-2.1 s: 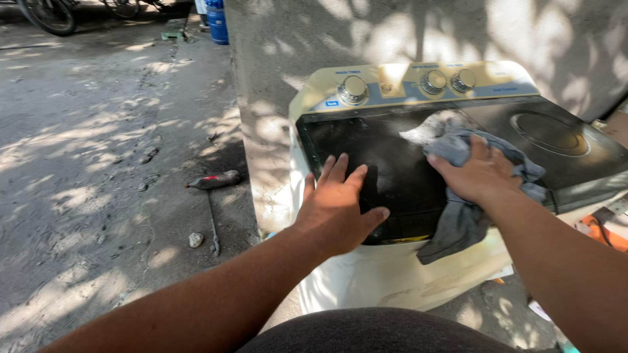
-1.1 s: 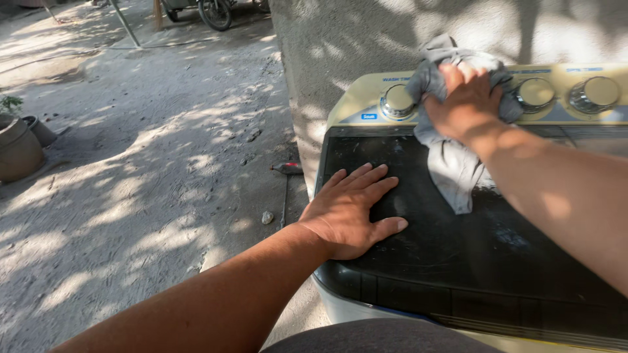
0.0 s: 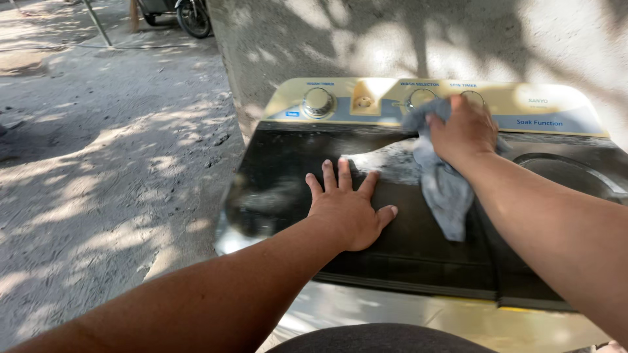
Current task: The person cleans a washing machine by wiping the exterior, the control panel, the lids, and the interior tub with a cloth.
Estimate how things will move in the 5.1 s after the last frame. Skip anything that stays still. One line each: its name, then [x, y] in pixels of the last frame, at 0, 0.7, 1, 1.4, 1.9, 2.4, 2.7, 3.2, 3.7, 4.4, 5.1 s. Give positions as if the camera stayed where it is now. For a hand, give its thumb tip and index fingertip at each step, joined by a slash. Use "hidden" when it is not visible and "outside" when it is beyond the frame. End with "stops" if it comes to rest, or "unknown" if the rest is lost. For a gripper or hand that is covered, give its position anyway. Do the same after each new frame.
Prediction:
gray cloth: [442, 167] [439, 113] [424, 138] [524, 159] [576, 185] [613, 284] [584, 257] outside outside [505, 175] [516, 172]
tinted rectangular spin-tub lid: [564, 201] [564, 201] [564, 201] [564, 201] [564, 201] [564, 201] [564, 201] outside [592, 69] stops
left hand: [394, 208]/[373, 169] [413, 202]/[378, 165] [426, 195]/[374, 163] [431, 193]/[379, 162] [437, 198]/[392, 155] [551, 341]/[536, 241] [526, 336]/[528, 239] [614, 222]/[575, 187] [483, 241]/[456, 189] [456, 177]/[441, 142] [451, 180]/[443, 142]
right hand: [430, 119]/[449, 99] [446, 109]/[454, 89] [443, 145]/[448, 117] [499, 127]/[509, 101] [582, 145]/[609, 124] [606, 234]/outside [578, 290]/[601, 253] outside outside [499, 203]/[496, 180] [519, 195]/[521, 177]

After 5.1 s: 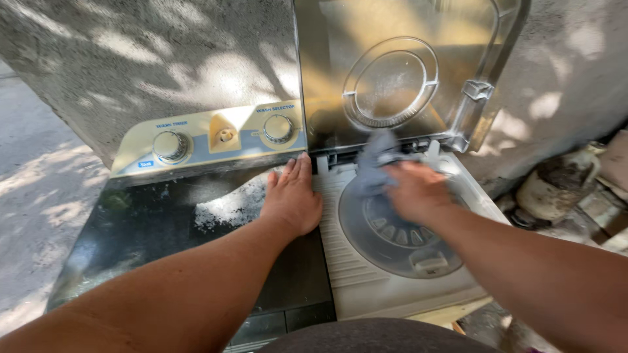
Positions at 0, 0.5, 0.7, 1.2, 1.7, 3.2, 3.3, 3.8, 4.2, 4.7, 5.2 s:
gray cloth: [383, 167] [352, 191] [343, 180] [361, 243] [412, 223] [535, 343] [505, 329] [588, 323] [342, 280] [367, 287] [542, 247]
right hand: [387, 189]/[389, 170] [346, 196]/[350, 169] [326, 213]/[324, 183] [383, 281]/[358, 264] [382, 256]/[387, 230] [483, 262]/[509, 266] [449, 266]/[473, 268] [537, 271]/[551, 288] [335, 281]/[336, 250] [377, 317]/[382, 299] [520, 244]/[531, 234]

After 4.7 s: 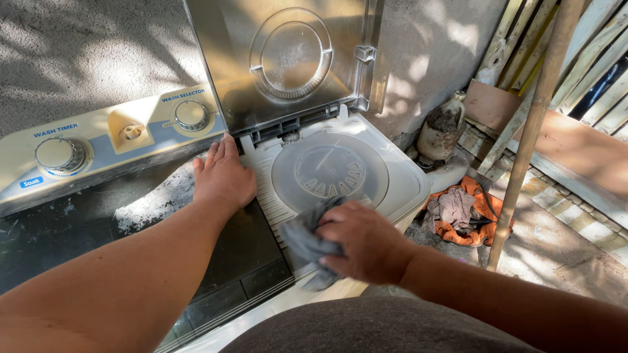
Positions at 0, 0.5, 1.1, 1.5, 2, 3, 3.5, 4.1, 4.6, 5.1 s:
gray cloth: [312, 243] [431, 173] [407, 204] [396, 241] [425, 246] [410, 226] [389, 191] [328, 139] [311, 117] [303, 178]
round translucent inner lid: [330, 175] [330, 175] [330, 175] [330, 175] [330, 175] [326, 170] [322, 135] [308, 97] stops
left hand: [245, 168]/[224, 134] [244, 166]/[226, 133] [242, 169]/[223, 135] [239, 169]/[222, 136] [244, 166]/[224, 133] [351, 208]/[340, 202] [288, 133]/[277, 126] [268, 135]/[218, 132] [262, 131]/[216, 127] [256, 130]/[212, 128]
right hand: [326, 264]/[327, 249] [417, 174]/[423, 168] [392, 201]/[405, 184] [384, 208]/[402, 203] [399, 219]/[396, 224] [403, 194]/[400, 195] [370, 146]/[362, 130] [340, 104]/[351, 111] [328, 72]/[343, 79] [297, 156]/[297, 154]

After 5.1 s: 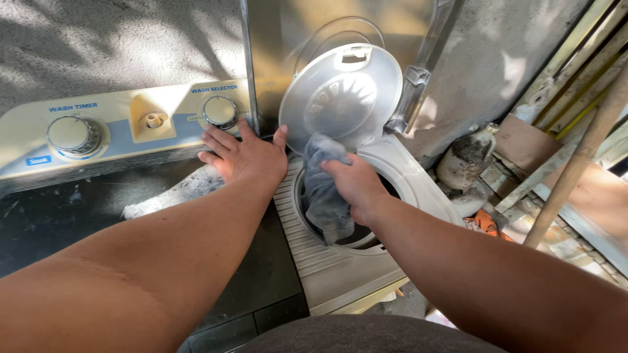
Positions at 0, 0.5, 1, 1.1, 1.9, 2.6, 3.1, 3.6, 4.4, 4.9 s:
gray cloth: [326, 188] [311, 198] [352, 195] [340, 208] [320, 222] [326, 229] [333, 226] [403, 178] [413, 187] [475, 188]
right hand: [323, 164]/[322, 161] [333, 212]/[309, 196] [347, 179]/[341, 156] [318, 194]/[326, 172] [302, 199]/[311, 209] [303, 209]/[317, 198] [306, 216]/[310, 212] [414, 188]/[410, 180] [405, 225]/[408, 211] [452, 170]/[455, 163]

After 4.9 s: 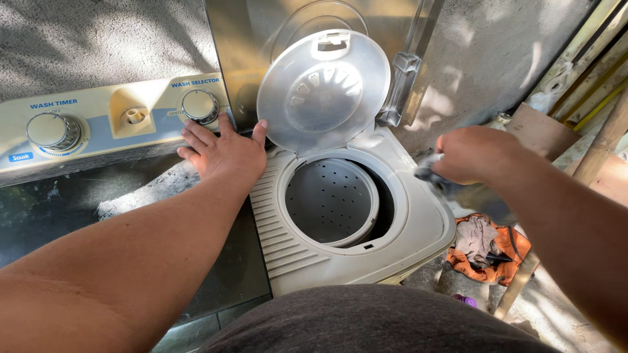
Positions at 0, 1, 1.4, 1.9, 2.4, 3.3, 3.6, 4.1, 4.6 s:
gray cloth: [461, 188] [473, 277] [395, 234] [411, 218] [371, 191] [346, 215] [339, 224] [311, 221] [323, 241]
right hand: [437, 169]/[442, 161] [434, 233]/[447, 232] [386, 195]/[386, 191] [370, 164]/[377, 136] [360, 152]/[353, 136] [336, 200]/[333, 188] [320, 219]/[326, 195] [327, 210]/[320, 198] [320, 242]/[311, 232]

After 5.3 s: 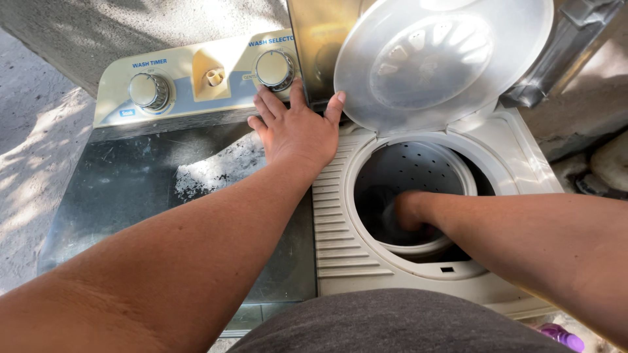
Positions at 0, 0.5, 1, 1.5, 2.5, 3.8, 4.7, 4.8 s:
gray cloth: [392, 221] [401, 233] [364, 162] [387, 221] [413, 160] [465, 156] [501, 137] [525, 154]
round translucent inner lid: [440, 57] [440, 57] [440, 57] [440, 57] [440, 57] [440, 57] [437, 53] [436, 92]
left hand: [342, 92]/[293, 78] [343, 91]/[293, 77] [347, 92]/[296, 76] [348, 93]/[296, 77] [347, 94]/[297, 78] [344, 97]/[296, 84] [318, 88]/[306, 80] [314, 85]/[307, 81]
right hand: [408, 226]/[408, 218] [397, 235]/[384, 230] [357, 187]/[353, 155] [392, 194]/[371, 176] [458, 160]/[444, 128] [498, 134]/[510, 111] [538, 86]/[535, 42] [567, 105]/[540, 81]

